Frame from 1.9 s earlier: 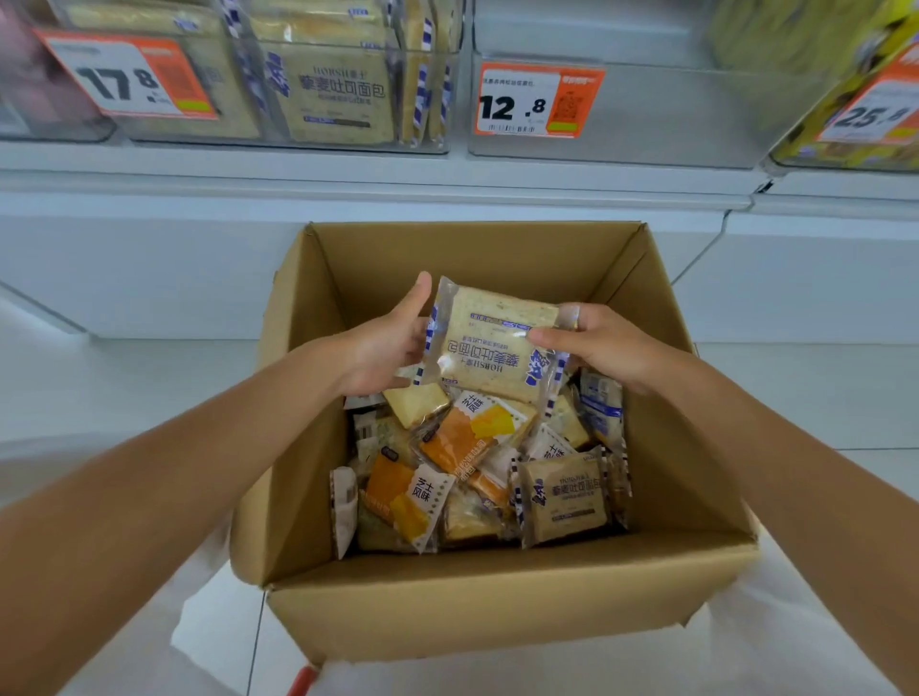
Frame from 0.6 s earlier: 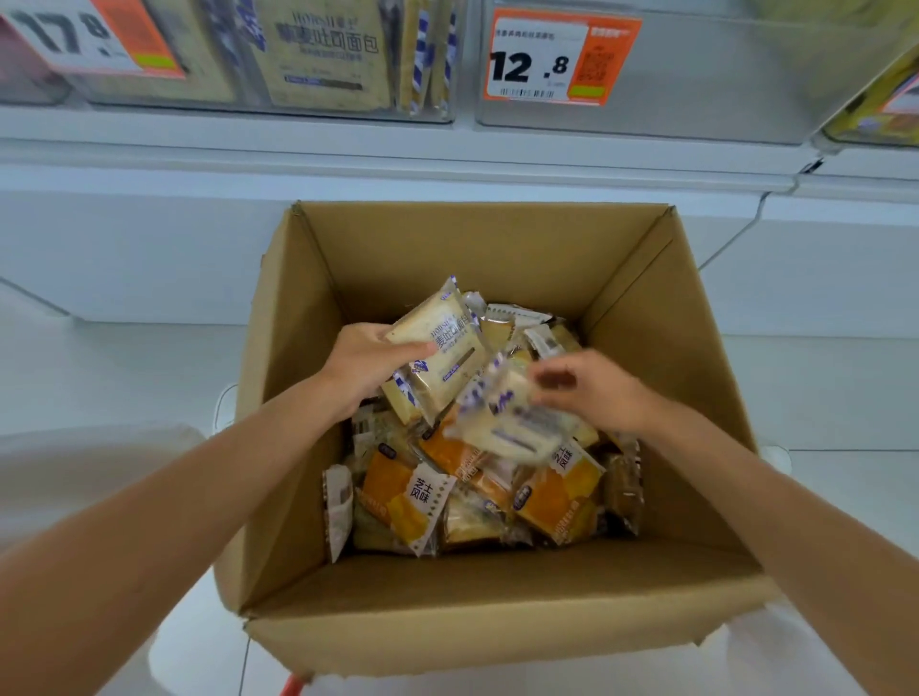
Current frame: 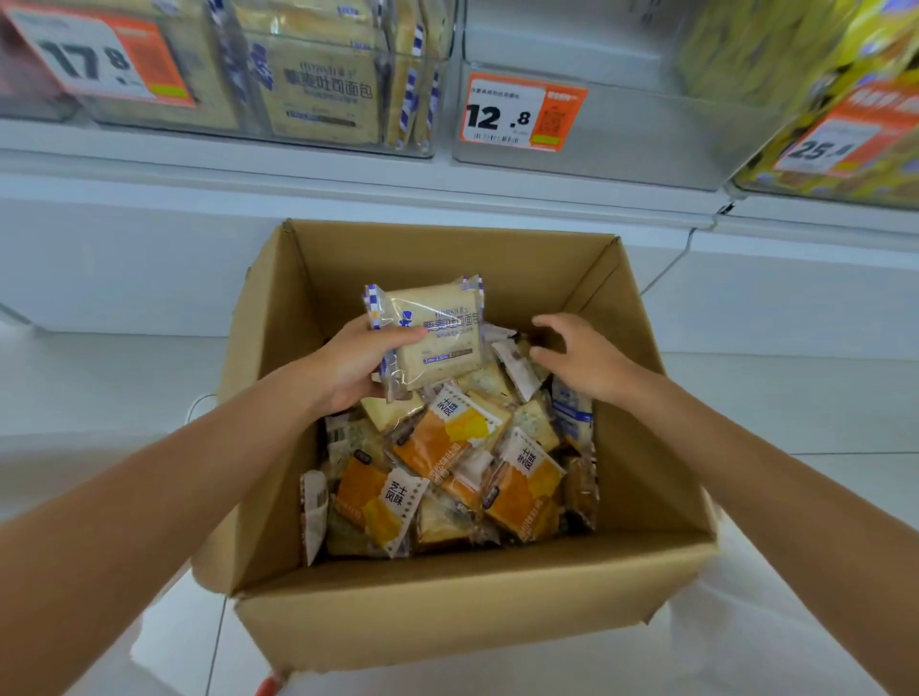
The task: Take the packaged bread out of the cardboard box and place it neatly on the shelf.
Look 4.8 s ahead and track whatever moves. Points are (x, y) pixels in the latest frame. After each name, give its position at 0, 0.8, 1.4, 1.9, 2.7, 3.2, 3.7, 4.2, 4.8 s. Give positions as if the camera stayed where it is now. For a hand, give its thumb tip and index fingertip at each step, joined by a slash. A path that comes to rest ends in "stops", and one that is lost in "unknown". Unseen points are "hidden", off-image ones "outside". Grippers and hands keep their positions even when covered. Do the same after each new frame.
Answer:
beige toast packet with blue stripes: (429, 333) (382, 322) (379, 306) (317, 266) hidden hidden hidden hidden hidden
beige toast packet with blue stripes: (573, 416) (464, 390) (465, 340) (412, 255) outside outside outside outside outside
left hand: (430, 338)/(431, 323) (384, 328)/(375, 319) (381, 310)/(372, 292) (316, 221)/(358, 243) outside/(278, 25) outside outside outside outside
right hand: (528, 346)/(532, 319) (480, 379)/(478, 349) (484, 342)/(468, 294) (439, 224)/(414, 166) outside/(328, 7) outside outside outside outside

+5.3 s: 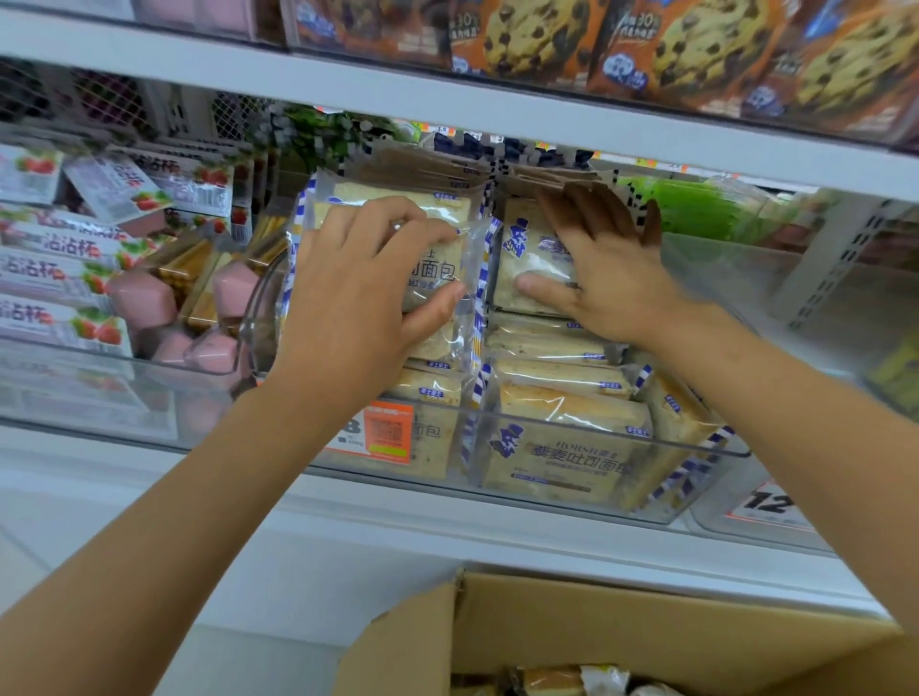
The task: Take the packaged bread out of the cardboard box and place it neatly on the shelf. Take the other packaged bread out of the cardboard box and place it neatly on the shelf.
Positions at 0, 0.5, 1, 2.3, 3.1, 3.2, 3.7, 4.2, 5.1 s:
beige toast packet with blue stripes: (538, 258) (549, 267) (561, 266) stops
orange cheese toast packet: outside outside outside outside outside outside outside (711, 336) (693, 337)
left hand: (457, 275)/(440, 233) (462, 296)/(444, 242) outside outside outside outside outside/(882, 410) (731, 314)/(702, 284) (726, 309)/(705, 281)
right hand: (513, 279)/(540, 185) (556, 311)/(556, 236) outside outside outside outside outside (706, 334)/(710, 321) (711, 360)/(709, 284)

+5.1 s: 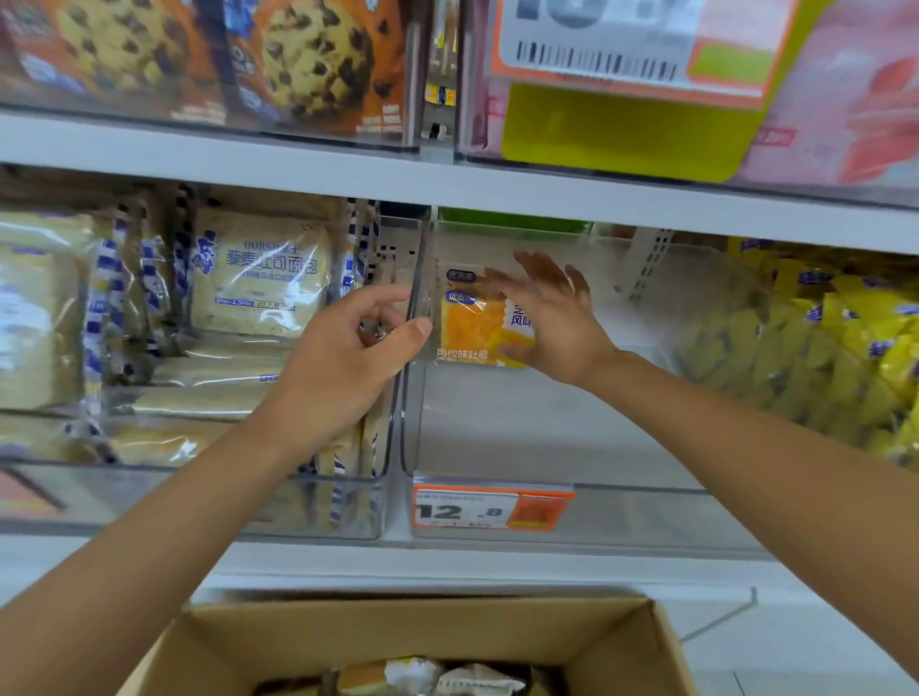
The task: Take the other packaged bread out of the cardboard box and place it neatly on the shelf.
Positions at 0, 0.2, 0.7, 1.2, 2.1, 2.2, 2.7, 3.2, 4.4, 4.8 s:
orange cheese toast packet: outside outside outside outside outside outside outside outside (556, 329) (503, 353)
left hand: (421, 314)/(415, 282) (428, 313)/(412, 282) (408, 627)/(385, 674) outside outside outside outside outside (432, 340)/(405, 320) (429, 346)/(416, 319)
right hand: (501, 350)/(491, 273) (511, 356)/(506, 287) outside/(498, 684) outside outside outside outside outside (558, 311)/(570, 298) (497, 348)/(550, 292)

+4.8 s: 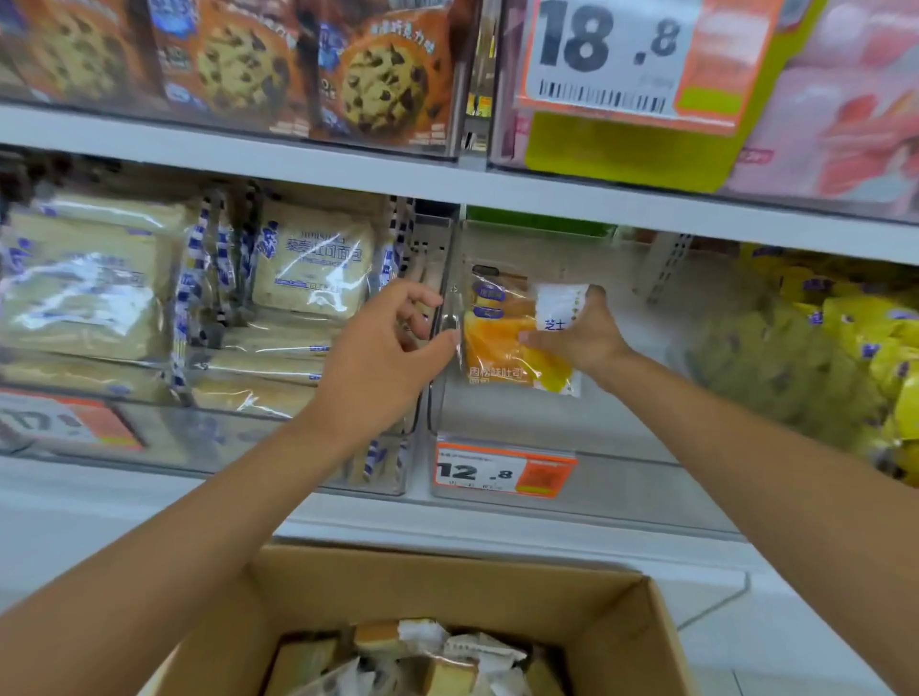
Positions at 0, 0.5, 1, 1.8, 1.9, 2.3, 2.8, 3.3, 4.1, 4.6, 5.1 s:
orange cheese toast packet: (521, 344) (496, 330) (508, 337) (516, 335) stops
left hand: (456, 328)/(446, 304) (456, 328)/(448, 303) (455, 328)/(446, 304) (453, 404)/(431, 401) (438, 501)/(426, 498) outside outside outside (298, 671)/outside outside outside/(430, 694)
right hand: (515, 339)/(568, 290) (497, 373)/(491, 284) (508, 333)/(586, 265) (530, 468)/(527, 446) (516, 584)/(507, 561) outside outside/(516, 689) outside outside outside (423, 681)/(474, 644)

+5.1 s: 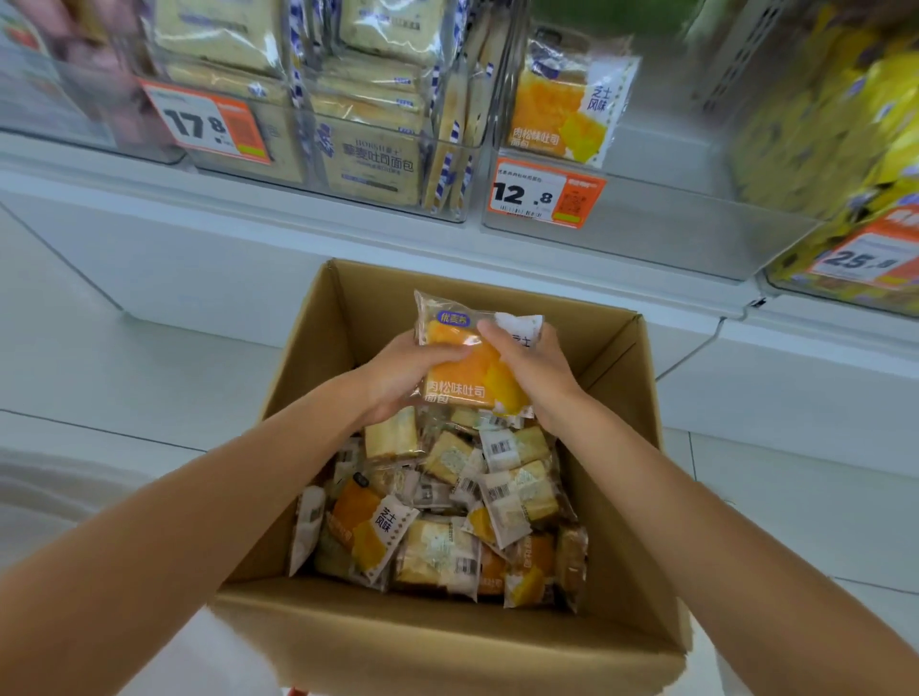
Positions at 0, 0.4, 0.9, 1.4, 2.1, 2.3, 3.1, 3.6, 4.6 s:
orange cheese toast packet: (475, 359) (584, 213) (580, 108) (560, 136) (572, 131) stops
orange cheese toast packet: (517, 445) (517, 445) (517, 445) (517, 445) (517, 445) (517, 445) (463, 444) (466, 391) (409, 363)
left hand: (472, 349)/(475, 346) (536, 132)/(518, 173) (516, 96)/(508, 50) (518, 95)/(509, 49) (486, 243)/(483, 238) (432, 352)/(429, 345) (394, 405)/(396, 394) (452, 377)/(454, 391) (398, 359)/(385, 354)
right hand: (474, 327)/(506, 334) (601, 194)/(597, 190) (590, 108)/(606, 105) (569, 150)/(595, 85) (538, 290)/(533, 275) (518, 418)/(518, 401) (483, 464)/(483, 452) (499, 363)/(488, 384) (432, 485)/(438, 468)

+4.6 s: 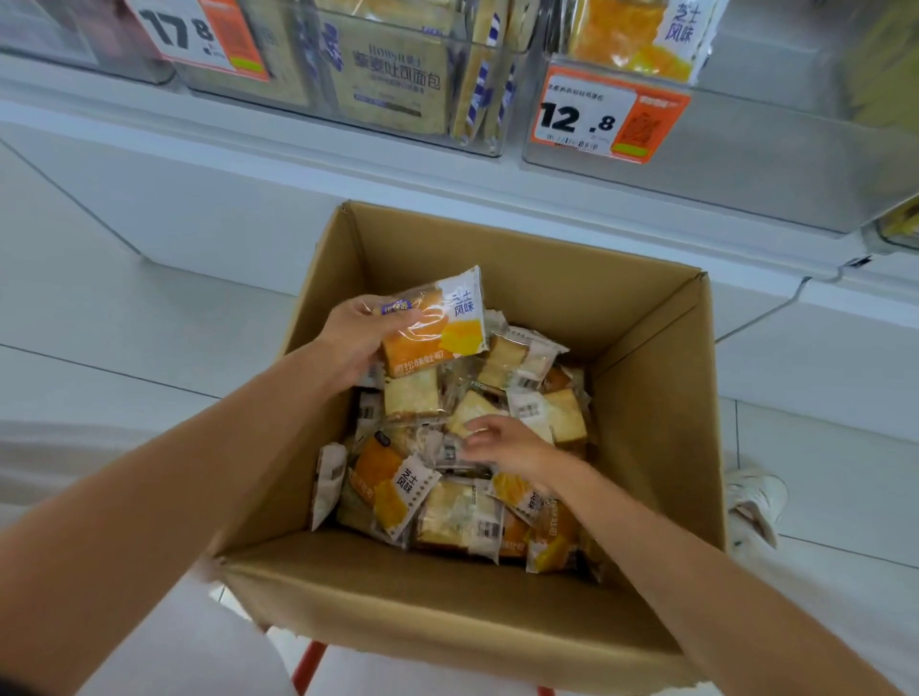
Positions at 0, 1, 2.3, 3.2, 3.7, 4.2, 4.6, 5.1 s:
orange cheese toast packet: (393, 482) (535, 301) (628, 64) (652, 50) stops
orange cheese toast packet: (412, 392) (412, 392) (412, 392) (412, 392) (438, 380) (469, 364) (483, 360) (422, 378)
left hand: (420, 318)/(407, 311) (524, 268)/(520, 266) outside (539, 145)/(526, 160) (413, 351)/(414, 355) (466, 364)/(461, 367) (481, 358)/(485, 366) (416, 369)/(422, 377)
right hand: (455, 452)/(462, 433) (589, 221)/(585, 218) (602, 106)/outside (569, 200)/(571, 190) (536, 372)/(542, 342) (519, 351)/(512, 347) (505, 381)/(503, 358) (555, 458)/(547, 406)

